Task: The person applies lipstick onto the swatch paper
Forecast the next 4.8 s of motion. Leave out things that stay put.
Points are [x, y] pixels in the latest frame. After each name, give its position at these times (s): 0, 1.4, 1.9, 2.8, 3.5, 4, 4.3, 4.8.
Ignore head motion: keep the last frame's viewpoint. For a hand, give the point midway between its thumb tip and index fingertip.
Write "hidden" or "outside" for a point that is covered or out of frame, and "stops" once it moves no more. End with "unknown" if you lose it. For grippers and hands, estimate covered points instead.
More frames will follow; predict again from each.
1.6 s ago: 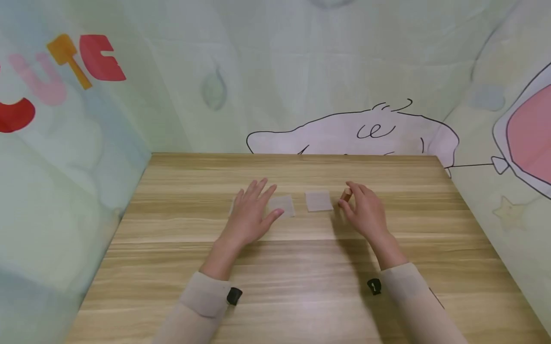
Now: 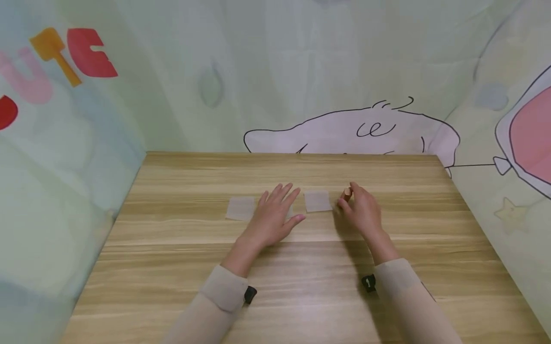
rose-gold lipstick tube with red tip: [345, 201] [343, 198] [343, 197] [333, 195] [321, 196] [312, 198] [306, 199] [298, 200]
rose-gold lipstick cap: [347, 193] [345, 190] [343, 186] [329, 185] [315, 186] [302, 192] [293, 194] [282, 197]
right hand: [334, 191] [329, 195] [327, 192] [317, 190] [305, 192] [294, 197] [285, 199] [278, 201]

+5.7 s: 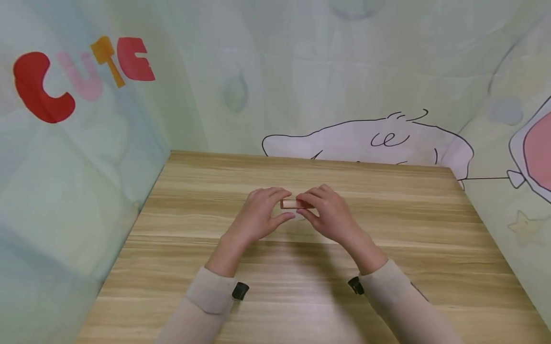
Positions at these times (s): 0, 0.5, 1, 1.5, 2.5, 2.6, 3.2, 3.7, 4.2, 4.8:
rose-gold lipstick cap: [289, 204] [283, 206] [282, 209] [282, 208] [268, 202] [268, 201] [255, 197] [242, 198] [223, 201] [216, 206]
left hand: [283, 204] [280, 208] [279, 211] [277, 210] [265, 202] [265, 201] [253, 198] [240, 200] [220, 202] [214, 206]

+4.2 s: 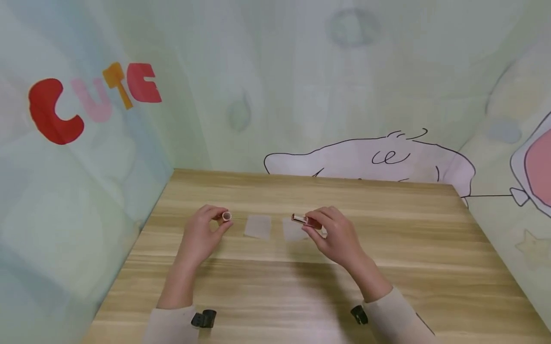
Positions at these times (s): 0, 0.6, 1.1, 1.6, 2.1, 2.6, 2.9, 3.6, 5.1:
rose-gold lipstick cap: [225, 217] [218, 222] [209, 225] [200, 232] [196, 239] [194, 240] [194, 241] [192, 243] hidden
left hand: [222, 218] [215, 222] [207, 226] [199, 231] [195, 235] [193, 238] [192, 239] [190, 242] [226, 222]

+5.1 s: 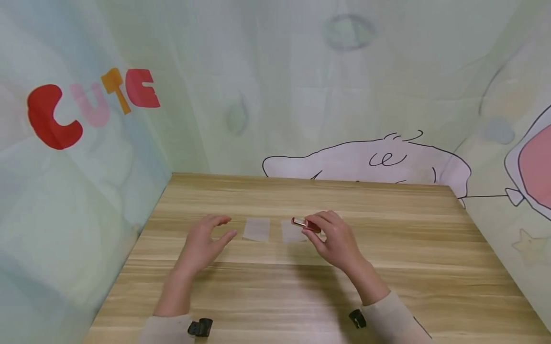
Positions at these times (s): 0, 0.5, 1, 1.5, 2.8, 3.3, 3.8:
rose-gold lipstick tube with red tip: [306, 225] [303, 225] [301, 224] [298, 226] [288, 231] stops
left hand: [225, 225] [242, 226] [254, 224] [266, 224] [275, 231] stops
right hand: [293, 226] [291, 227] [288, 226] [285, 227] [279, 231] stops

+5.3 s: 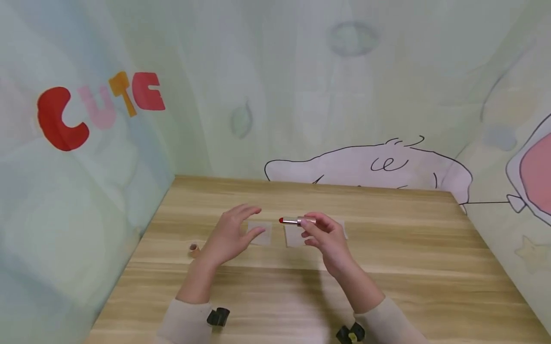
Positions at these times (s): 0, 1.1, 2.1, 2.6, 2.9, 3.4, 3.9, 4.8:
rose-gold lipstick tube with red tip: [298, 221] [306, 217] [304, 210] [300, 205] [295, 205] [284, 208] [270, 215] [266, 219]
left hand: [254, 219] [243, 228] [242, 234] stops
right hand: [291, 219] [300, 215] [297, 209] [294, 203] [288, 203] [275, 206] [263, 214] [255, 219]

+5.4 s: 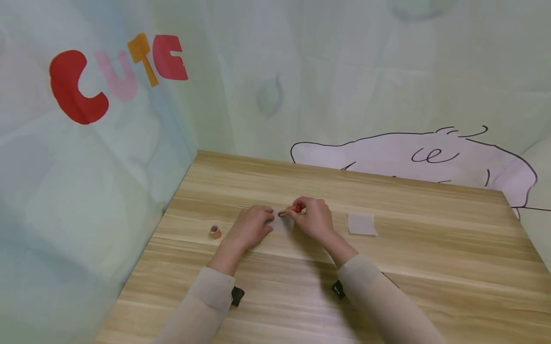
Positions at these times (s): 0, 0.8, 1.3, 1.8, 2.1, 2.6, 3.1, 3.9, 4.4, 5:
rose-gold lipstick tube with red tip: [291, 210] [291, 215] [331, 196] [342, 199] [342, 204] [336, 215] [333, 216] [339, 217] [371, 205] [385, 207]
left hand: [264, 222] [264, 222] [280, 214] [303, 228] [305, 233] [305, 234] [304, 234] [303, 233] [325, 223] [348, 225]
right hand: [279, 209] [280, 213] [321, 194] [333, 197] [333, 202] [324, 214] [321, 215] [328, 216] [362, 202] [375, 205]

